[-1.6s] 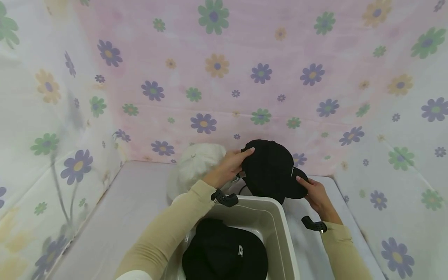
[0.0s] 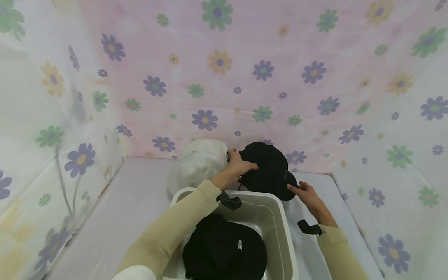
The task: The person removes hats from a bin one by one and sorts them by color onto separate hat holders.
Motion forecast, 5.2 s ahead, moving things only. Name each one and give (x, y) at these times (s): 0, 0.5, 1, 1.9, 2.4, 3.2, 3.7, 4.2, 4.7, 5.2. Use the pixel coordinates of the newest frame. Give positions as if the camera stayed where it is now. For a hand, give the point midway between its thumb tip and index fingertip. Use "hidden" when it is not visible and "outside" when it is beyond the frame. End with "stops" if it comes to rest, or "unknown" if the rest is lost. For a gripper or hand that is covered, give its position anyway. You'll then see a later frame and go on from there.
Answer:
black baseball cap with white logo: (224, 247) (224, 247) (224, 247) (224, 247) (227, 250) (227, 250) (226, 248) (220, 240) (236, 188) hidden
left hand: (242, 156) (248, 146) (249, 167) (222, 237) (214, 252) (221, 232) (231, 230) (227, 218) (239, 156) unknown
right hand: (290, 183) (293, 187) (274, 219) (268, 252) (266, 250) (264, 247) (267, 248) stops

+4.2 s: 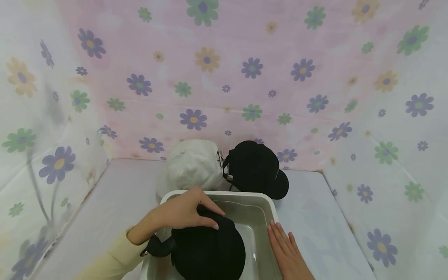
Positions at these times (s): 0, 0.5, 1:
black baseball cap with white logo: (209, 246) (225, 191) hidden
left hand: (217, 222) (228, 157) unknown

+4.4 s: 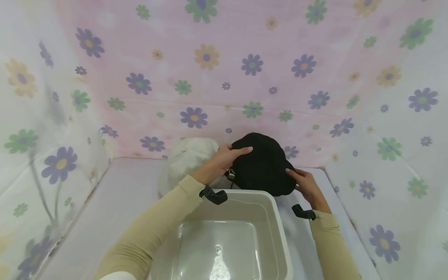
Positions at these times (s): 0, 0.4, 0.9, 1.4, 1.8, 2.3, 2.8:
left hand: (242, 150) (238, 148) (234, 152) (235, 157) (235, 160) (239, 160) unknown

